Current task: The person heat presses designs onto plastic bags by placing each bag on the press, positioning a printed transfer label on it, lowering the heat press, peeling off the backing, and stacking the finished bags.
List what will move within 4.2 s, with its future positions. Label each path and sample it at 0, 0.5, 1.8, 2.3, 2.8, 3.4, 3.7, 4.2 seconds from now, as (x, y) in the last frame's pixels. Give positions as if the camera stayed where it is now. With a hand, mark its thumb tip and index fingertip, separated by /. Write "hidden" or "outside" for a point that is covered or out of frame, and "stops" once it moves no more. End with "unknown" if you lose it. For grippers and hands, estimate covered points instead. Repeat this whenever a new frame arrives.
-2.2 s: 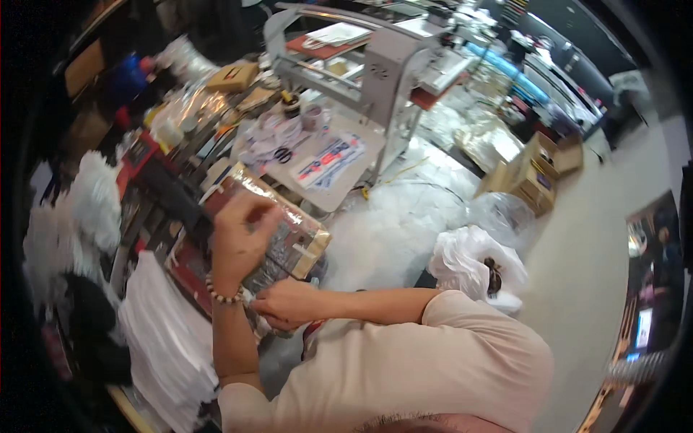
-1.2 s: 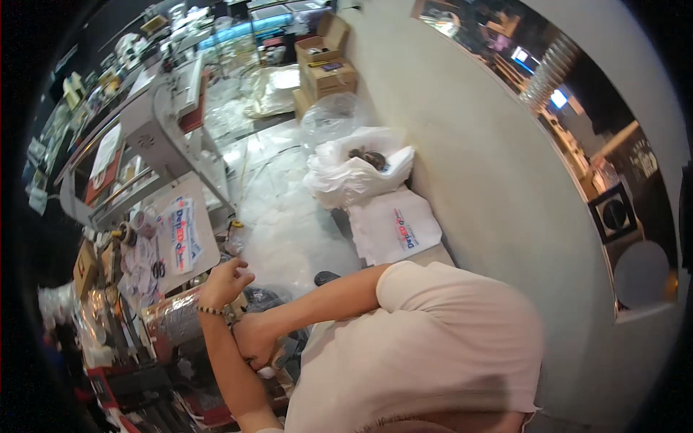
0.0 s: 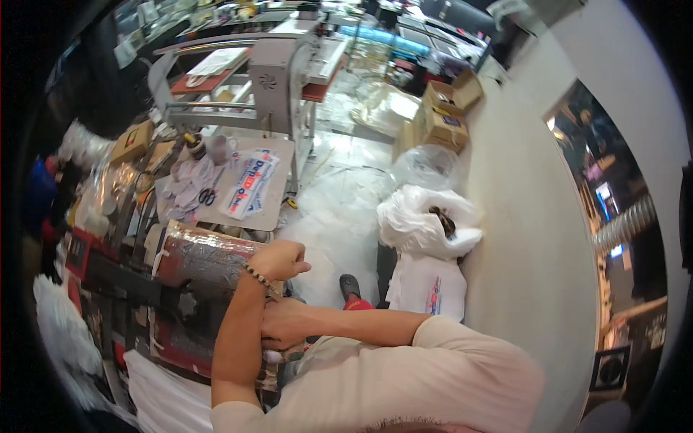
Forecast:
heat press upper platen with handle: (211, 294) (201, 296) stops

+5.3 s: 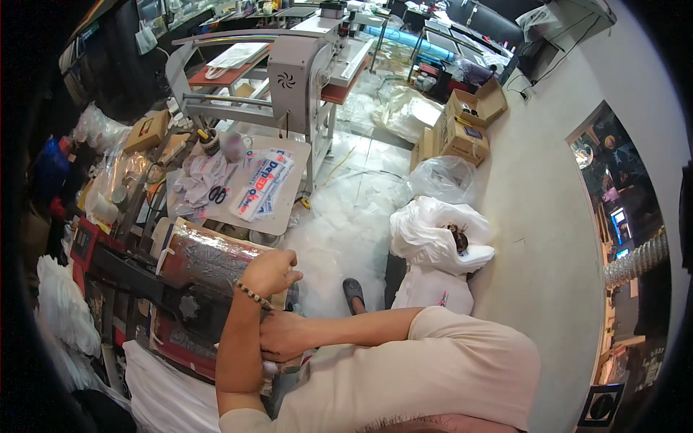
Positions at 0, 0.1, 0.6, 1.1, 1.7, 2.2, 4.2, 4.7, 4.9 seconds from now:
heat press upper platen with handle: (211, 294) (211, 295) (211, 295) (210, 296) (217, 295) (215, 299) (117, 233) (98, 252) (98, 252)
right hand: (263, 353)/(265, 344) (264, 354)/(264, 344) (266, 354)/(267, 345) (267, 354)/(268, 345) (265, 357)/(279, 345) (275, 370)/(290, 344) (241, 299)/(220, 277) (241, 276)/(234, 273) (242, 276)/(234, 275)

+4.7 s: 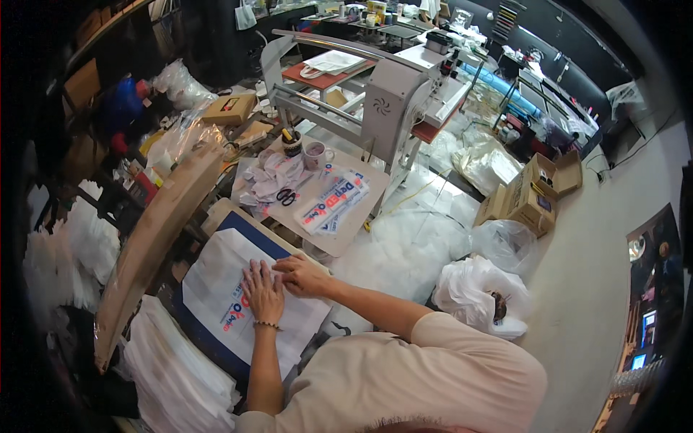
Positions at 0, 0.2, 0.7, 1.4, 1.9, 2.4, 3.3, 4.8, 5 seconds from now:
left hand: (278, 279)/(261, 263) (266, 298)/(246, 282) (261, 281)/(240, 266) (247, 294)/(227, 280) (235, 301)/(213, 292) (229, 314)/(210, 305) (220, 317)/(214, 316) (219, 325)/(209, 319) (221, 327)/(210, 321)
right hand: (286, 284)/(279, 279) (286, 285)/(279, 280) (281, 282)/(273, 259) (278, 276)/(280, 247) (279, 277)/(281, 249) (281, 270)/(281, 248) (281, 272)/(281, 249) (274, 283)/(278, 248) (276, 282)/(280, 248)

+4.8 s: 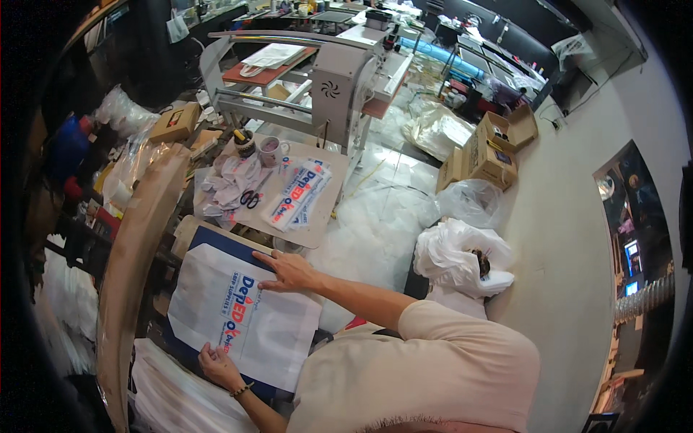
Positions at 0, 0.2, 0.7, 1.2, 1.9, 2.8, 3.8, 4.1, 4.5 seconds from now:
clear transfer backing film: (236, 310) (239, 307) (239, 307) (239, 307) (240, 306) (239, 306) (247, 314) (264, 310) hidden
left hand: (218, 347)/(205, 343) (219, 348)/(208, 345) (221, 346)/(213, 347) (230, 343)/(227, 342) (232, 337)/(228, 337) (219, 342)/(212, 342) (276, 331)/(273, 332) (305, 326)/(302, 326) (366, 337)/(364, 331)
right hand: (262, 288)/(256, 251) (264, 287)/(258, 251) (264, 286)/(260, 251) (264, 286)/(260, 250) (264, 284)/(260, 249) (263, 284)/(259, 249) (264, 285)/(259, 249) (267, 260)/(263, 249) (266, 270)/(273, 255)

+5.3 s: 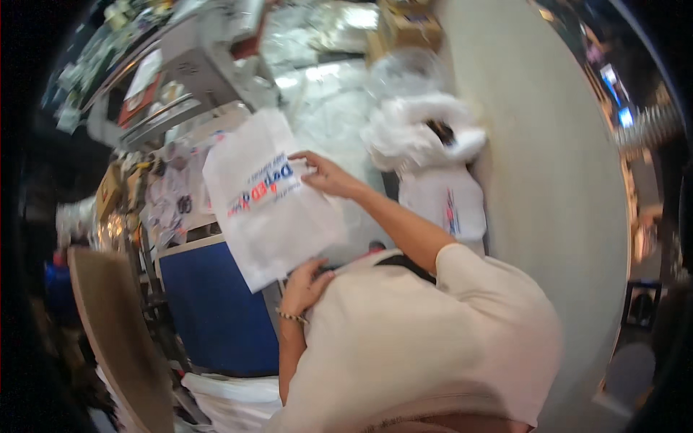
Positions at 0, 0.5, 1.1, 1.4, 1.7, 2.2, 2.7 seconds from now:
white bag with DepED logo: (271, 197) (458, 182) (442, 221) (437, 213) (433, 211) (439, 209) (444, 202)
left hand: (331, 275)/(324, 262) (336, 282)/(331, 273) (320, 289)/(309, 281) (317, 301)/(306, 293) (311, 288)/(303, 282) (203, 398)/(201, 413) (234, 402)/(242, 409)
right hand: (303, 180)/(294, 163) (444, 217)/(460, 202) (436, 251)/(446, 246) (428, 246)/(433, 235) (432, 232)/(440, 230) (436, 220)/(441, 226) (394, 195)/(395, 196)

